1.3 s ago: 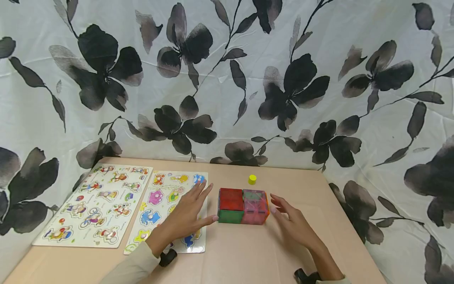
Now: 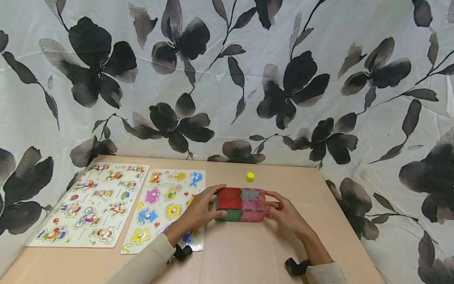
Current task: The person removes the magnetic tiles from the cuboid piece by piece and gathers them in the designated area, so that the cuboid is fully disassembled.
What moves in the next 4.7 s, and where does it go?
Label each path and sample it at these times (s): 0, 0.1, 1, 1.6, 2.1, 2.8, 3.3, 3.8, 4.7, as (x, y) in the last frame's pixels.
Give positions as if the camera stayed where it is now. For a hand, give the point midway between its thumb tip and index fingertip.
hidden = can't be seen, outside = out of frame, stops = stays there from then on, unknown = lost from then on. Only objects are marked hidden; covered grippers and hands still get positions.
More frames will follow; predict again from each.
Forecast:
orange square magnetic tile: (265, 205) (264, 205) (268, 206) (272, 204) (274, 190) (270, 191) stops
pink square magnetic tile: (253, 199) (253, 199) (253, 199) (253, 199) (253, 199) (253, 199) (252, 199) (251, 199) (275, 185)
right hand: (264, 201) (264, 201) (267, 203) (277, 203) (281, 190) (278, 191) (262, 199) (258, 201) (284, 183)

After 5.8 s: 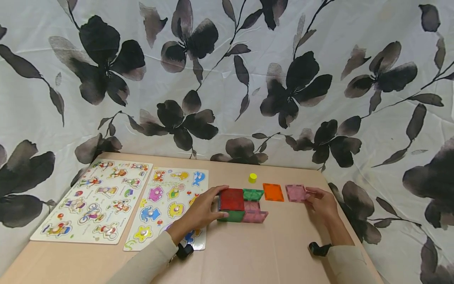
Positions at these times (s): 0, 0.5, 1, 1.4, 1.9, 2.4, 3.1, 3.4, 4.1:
pink square magnetic tile: (255, 217) (255, 217) (254, 217) (255, 218) (272, 213) (299, 201) (319, 192) stops
right hand: (307, 193) (291, 196) (260, 216) (261, 218) (278, 208) (306, 193) (327, 184) stops

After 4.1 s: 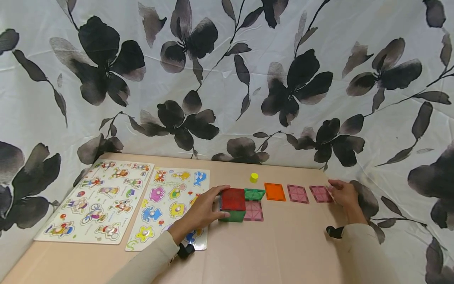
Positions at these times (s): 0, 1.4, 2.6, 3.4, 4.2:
green square magnetic tile: (255, 194) (253, 193) (262, 186) (276, 211) (281, 219)
right hand: (331, 186) (256, 190) (270, 182) (280, 202) (287, 210)

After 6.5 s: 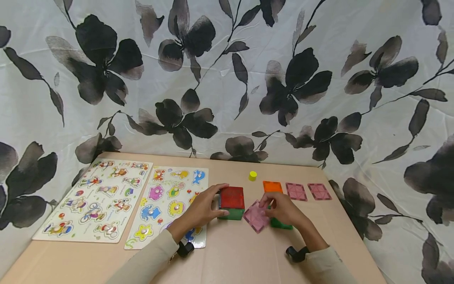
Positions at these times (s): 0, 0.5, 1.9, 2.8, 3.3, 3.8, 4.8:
pink square magnetic tile: (258, 216) (268, 215) (303, 218) stops
red square magnetic tile: (232, 197) (232, 197) (232, 197) (232, 197) (230, 197) (231, 195) (255, 190)
right hand: (262, 212) (275, 210) (316, 216) (261, 204) (237, 201) (237, 197) (264, 193)

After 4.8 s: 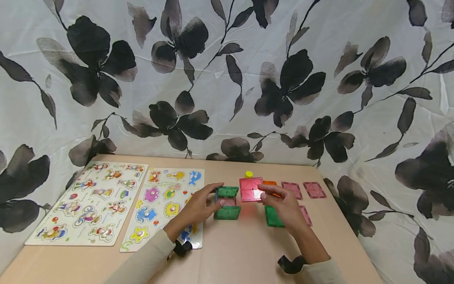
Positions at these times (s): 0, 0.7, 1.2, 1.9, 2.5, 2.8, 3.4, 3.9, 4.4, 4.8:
red square magnetic tile: (251, 189) (287, 189) (309, 195) (324, 213) (327, 216) stops
right hand: (259, 192) (296, 193) (319, 198) (333, 214) (337, 218) (338, 216) (288, 203) (242, 205) (229, 210) (231, 214)

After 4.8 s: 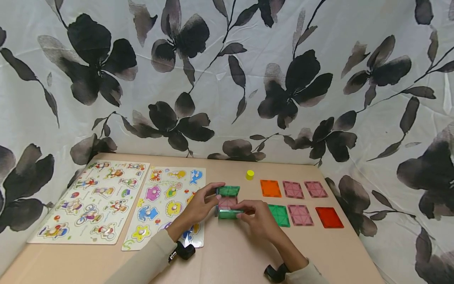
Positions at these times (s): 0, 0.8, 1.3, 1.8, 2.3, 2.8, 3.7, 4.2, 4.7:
green square magnetic tile: (230, 214) (262, 231) (281, 242) (283, 249) (279, 252) stops
green square magnetic tile: (229, 191) (229, 191) (229, 191) (229, 191) (229, 191) (229, 191) (227, 191) (230, 186) (239, 184)
right hand: (232, 213) (265, 222) (285, 231) (287, 235) (275, 223) (247, 206) (231, 194) (236, 188) (245, 185)

